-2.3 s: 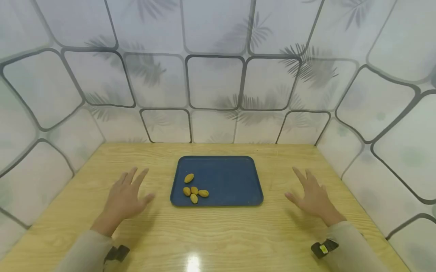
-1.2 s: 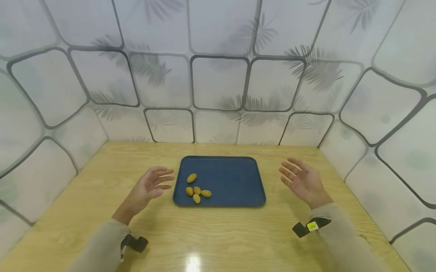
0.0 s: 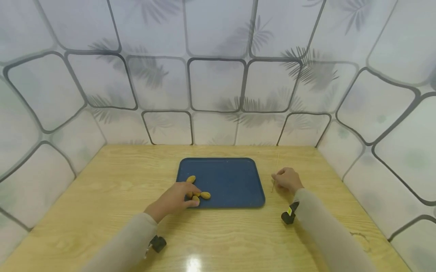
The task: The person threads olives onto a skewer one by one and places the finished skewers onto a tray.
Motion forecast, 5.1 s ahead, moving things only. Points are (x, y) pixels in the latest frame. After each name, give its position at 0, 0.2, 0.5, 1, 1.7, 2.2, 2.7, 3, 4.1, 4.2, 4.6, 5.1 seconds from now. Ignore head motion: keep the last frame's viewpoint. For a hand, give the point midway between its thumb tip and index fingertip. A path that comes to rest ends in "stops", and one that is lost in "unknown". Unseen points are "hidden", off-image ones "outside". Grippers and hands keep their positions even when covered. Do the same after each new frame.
thin wooden skewer: (276, 170) (276, 170) (276, 170) (276, 169) (272, 170) (275, 171) (278, 177) (275, 180) (243, 171) (241, 171) (231, 179) (226, 182)
yellow-green olive: (196, 199) (196, 199) (195, 199) (194, 199) hidden hidden hidden hidden (188, 165) (190, 165) stops
left hand: (200, 198) (199, 200) (197, 202) (197, 203) (197, 195) (195, 189) (195, 183) (194, 177) (191, 166) (192, 165) (192, 162) (191, 159)
right hand: (274, 176) (274, 178) (275, 180) (280, 181) (281, 182) (284, 182) (277, 183) (274, 183) (261, 189) (260, 189) (253, 193) (248, 195)

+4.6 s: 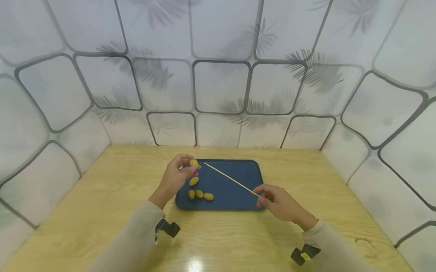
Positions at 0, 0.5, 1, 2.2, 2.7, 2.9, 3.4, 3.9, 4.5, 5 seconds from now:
thin wooden skewer: (234, 181) (229, 183) (229, 182) (230, 184) (227, 185) (225, 185) (220, 182) stops
yellow-green olive: (193, 163) (194, 163) (194, 163) (195, 164) (195, 164) (194, 165) (193, 160) (193, 156) (187, 152) (190, 153)
left hand: (196, 163) (194, 160) (194, 161) (196, 162) (195, 164) (194, 166) (195, 160) (193, 153) (187, 148) (190, 150)
right hand: (256, 195) (251, 197) (252, 196) (252, 197) (249, 201) (247, 202) (241, 202) (242, 200) stops

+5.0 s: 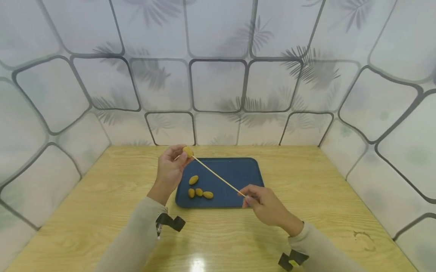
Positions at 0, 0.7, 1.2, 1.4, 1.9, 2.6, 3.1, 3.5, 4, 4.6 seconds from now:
thin wooden skewer: (219, 177) (218, 177) (216, 175) (216, 175) (215, 176) (214, 176) (214, 175) (212, 172) (210, 168) (204, 160)
yellow-green olive: (188, 152) (188, 152) (182, 150) (183, 150) (184, 151) (189, 154) (190, 155) (192, 154) (195, 157) (198, 158)
left hand: (188, 149) (185, 149) (180, 145) (181, 144) (184, 145) (189, 151) (191, 152) (192, 154) (194, 155) (197, 157)
right hand: (242, 197) (239, 196) (240, 196) (239, 196) (238, 196) (235, 197) (234, 194) (233, 192) (229, 187) (222, 178)

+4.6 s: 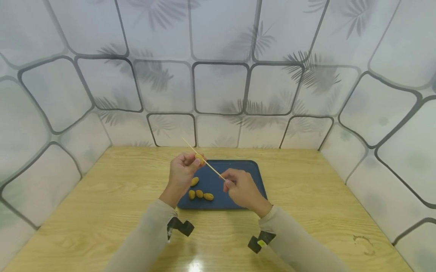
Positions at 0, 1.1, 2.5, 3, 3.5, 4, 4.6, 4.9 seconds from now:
thin wooden skewer: (206, 162) (194, 147) (195, 143) (197, 144) (197, 144) (199, 146) (218, 150) (225, 152)
yellow-green olive: (200, 159) (204, 160) (214, 164) (213, 163) (213, 163) (216, 163) (234, 166) (243, 170)
left hand: (199, 158) (204, 159) (215, 163) (213, 161) (215, 163) (216, 164) (206, 166) (200, 176)
right hand: (223, 180) (212, 167) (221, 169) (222, 171) (224, 173) (225, 171) (242, 172) (251, 176)

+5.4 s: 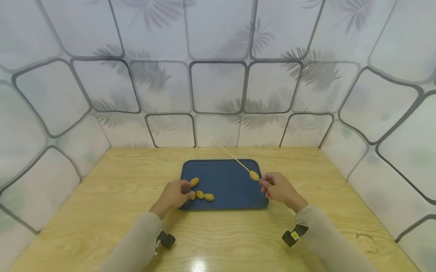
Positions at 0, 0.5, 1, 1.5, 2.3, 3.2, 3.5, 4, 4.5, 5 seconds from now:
thin wooden skewer: (240, 164) (239, 164) (239, 165) (238, 170) (226, 177) (224, 177) (223, 179) (219, 182) (216, 182) (215, 181)
yellow-green olive: (254, 176) (255, 179) (256, 181) (256, 186) (251, 192) (250, 193) (249, 195) (243, 199) (239, 200) (237, 201)
yellow-green olive: (192, 196) (192, 197) (192, 196) (191, 175) (185, 158) (184, 156) stops
left hand: (193, 190) (193, 198) (193, 196) (192, 176) (185, 155) stops
right hand: (261, 183) (262, 187) (263, 189) (263, 191) (260, 196) (259, 197) (259, 200) (253, 204) (249, 205) (246, 206)

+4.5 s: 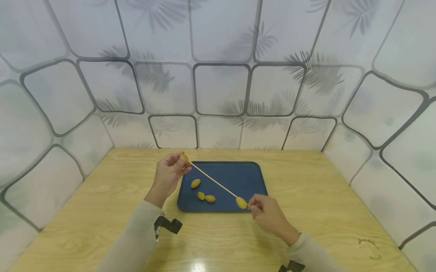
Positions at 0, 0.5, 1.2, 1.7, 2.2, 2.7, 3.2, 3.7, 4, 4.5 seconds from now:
thin wooden skewer: (218, 184) (217, 182) (215, 173) (215, 175) (215, 178) (215, 178) (213, 179) (211, 178) (210, 179) (215, 172)
yellow-green olive: (241, 202) (239, 203) (240, 192) (239, 193) (238, 196) (239, 197) (236, 198) (234, 198) (233, 199) (239, 191)
yellow-green olive: (184, 159) (183, 158) (178, 150) (179, 151) (180, 153) (179, 152) (182, 154) (182, 154) (182, 155) (183, 152)
left hand: (185, 156) (184, 155) (177, 146) (180, 147) (180, 150) stops
right hand: (251, 207) (248, 208) (248, 197) (246, 199) (245, 201) (246, 201) (244, 203) (242, 203) (240, 204) (245, 194)

